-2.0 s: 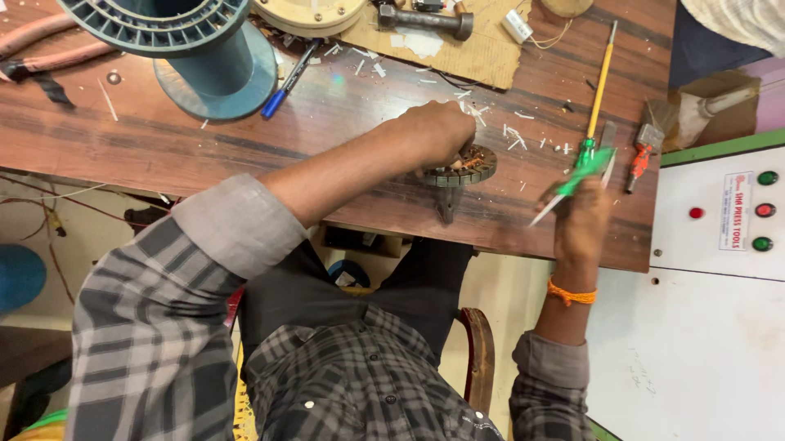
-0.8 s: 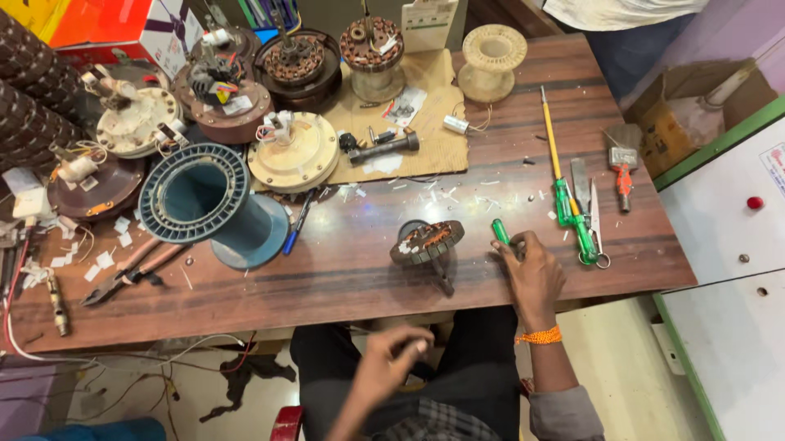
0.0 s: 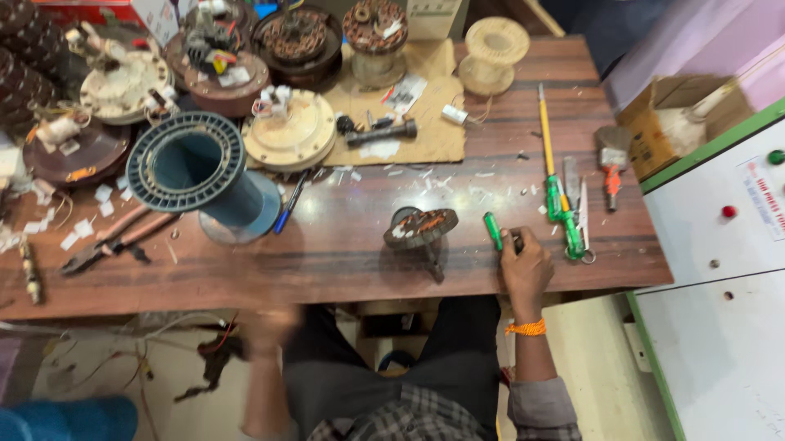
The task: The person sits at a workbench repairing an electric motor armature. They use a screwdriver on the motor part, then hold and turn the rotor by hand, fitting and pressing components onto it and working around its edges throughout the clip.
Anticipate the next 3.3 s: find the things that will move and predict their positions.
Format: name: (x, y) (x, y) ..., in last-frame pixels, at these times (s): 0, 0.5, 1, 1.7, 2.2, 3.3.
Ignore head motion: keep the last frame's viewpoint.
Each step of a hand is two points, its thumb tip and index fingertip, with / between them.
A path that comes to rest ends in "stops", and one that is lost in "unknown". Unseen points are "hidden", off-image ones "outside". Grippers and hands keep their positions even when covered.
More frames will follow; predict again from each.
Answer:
left hand: (291, 271)/(281, 250) (321, 293)/(332, 264) (358, 247)/(353, 227) (345, 249)/(329, 222) (108, 228)/outside (410, 246)/(419, 204)

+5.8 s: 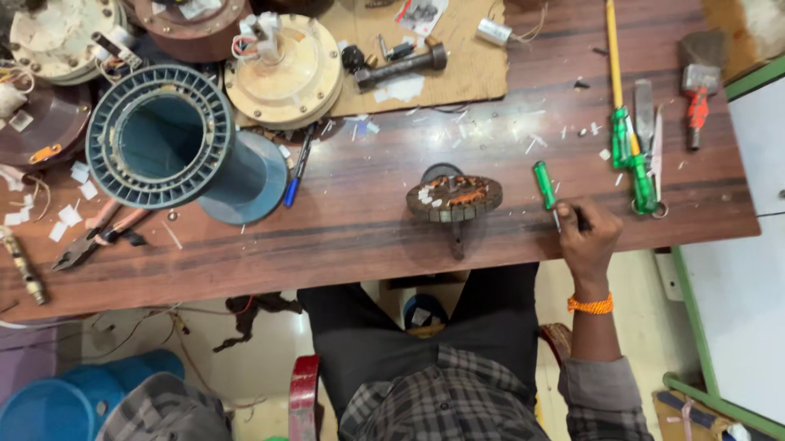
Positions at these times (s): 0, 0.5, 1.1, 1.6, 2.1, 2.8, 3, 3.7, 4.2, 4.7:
blue ballpoint pen: (299, 168) (299, 168) (299, 168) (299, 168) (299, 168) (316, 148) (305, 170) (453, 333) (526, 398) (564, 269)
right hand: (558, 200)/(563, 206) (564, 203)/(564, 209) (565, 208)/(563, 214) (517, 228)/(516, 233) (468, 229)/(497, 217) (532, 278)/(530, 280) (496, 286)/(490, 287) (504, 348)/(465, 276) (500, 403)/(477, 383) (516, 241)/(525, 229)

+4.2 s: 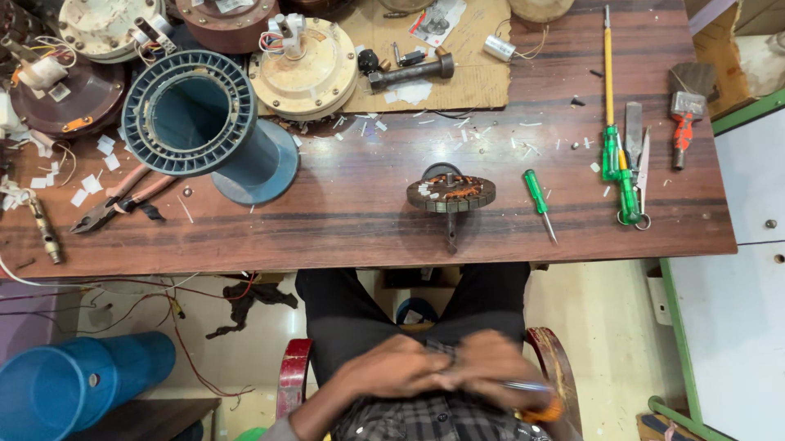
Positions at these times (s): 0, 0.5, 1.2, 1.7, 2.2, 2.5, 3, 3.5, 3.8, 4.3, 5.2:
blue ballpoint pen: (505, 385) (547, 263) (518, 228) (519, 228) (523, 227) (522, 247) (453, 260) (448, 262) (437, 274) (360, 186) (354, 179)
left hand: (431, 363)/(435, 356) (445, 234)/(437, 203) (457, 218)/(453, 196) (455, 216)/(452, 194) (459, 216)/(453, 193) (378, 241)/(433, 224) (379, 249)/(434, 261) (394, 244)/(435, 267) (381, 244)/(429, 244) (343, 212)/(349, 207) (326, 191)/(320, 181)
right hand: (481, 387)/(460, 366) (506, 238)/(516, 227) (477, 218)/(480, 208) (477, 219)/(480, 209) (483, 223)/(486, 212) (480, 247)/(487, 232) (436, 261)/(436, 250) (426, 273)/(430, 256) (411, 281)/(418, 272) (468, 278)/(464, 277) (506, 264)/(501, 265)

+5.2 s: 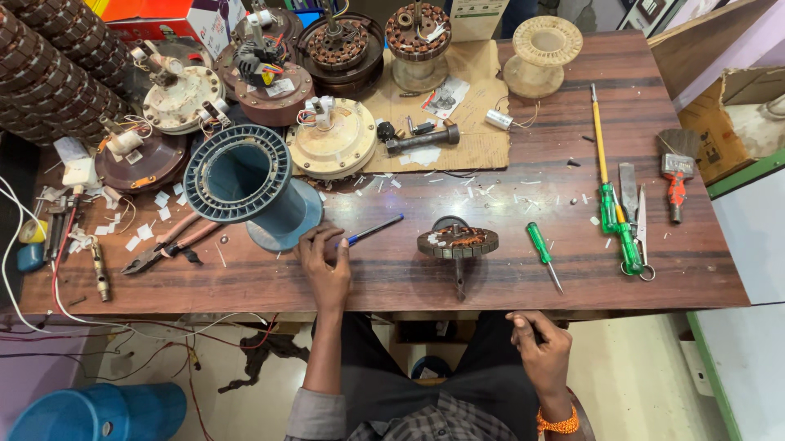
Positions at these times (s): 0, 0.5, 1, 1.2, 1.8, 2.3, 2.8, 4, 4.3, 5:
left hand: (345, 242)/(340, 233) (346, 241)/(346, 236) (347, 244)/(346, 239) (349, 245)/(348, 241) (356, 249)/(356, 244) (360, 251)/(360, 245) (365, 253)/(365, 248) (441, 303)/(444, 301) (438, 290)/(455, 274) (459, 275)/(457, 265)
right hand: (516, 315)/(512, 317) (517, 319)/(512, 320) (520, 318)/(515, 319) (520, 318)/(515, 319) (523, 319)/(518, 321) (524, 318)/(518, 319) (531, 319)/(525, 321) (462, 271)/(470, 264) (468, 274)/(475, 269) (495, 286)/(495, 285)

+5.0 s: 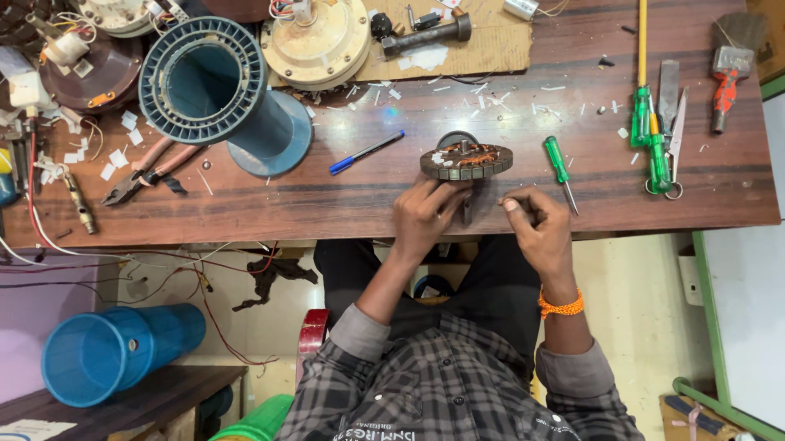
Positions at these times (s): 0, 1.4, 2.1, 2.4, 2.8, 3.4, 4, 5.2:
left hand: (464, 194)/(463, 182) (471, 183)/(461, 177) (463, 186)/(477, 149) (461, 188)/(482, 148) (460, 183)/(480, 150) (465, 183)/(488, 149) (461, 180)/(482, 147) (469, 178)/(476, 146)
right hand: (503, 205)/(503, 203) (488, 137)/(489, 133) (506, 142)/(507, 140) (498, 169)/(497, 163) (492, 178)/(497, 167) (496, 179)/(504, 173) (488, 185)/(490, 176) (492, 192)/(492, 179)

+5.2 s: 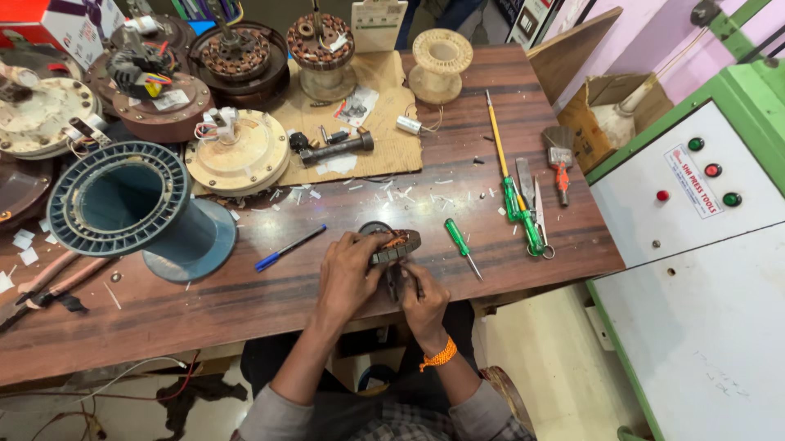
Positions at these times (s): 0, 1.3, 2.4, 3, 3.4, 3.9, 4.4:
left hand: (385, 264)/(387, 236) (379, 280)/(395, 258) (374, 272)/(383, 257) (368, 271)/(381, 258) (365, 278)/(378, 264) stops
right hand: (409, 275)/(407, 263) (407, 277)/(403, 266) (399, 280)/(395, 267) (393, 285)/(389, 272) (393, 290)/(390, 277) stops

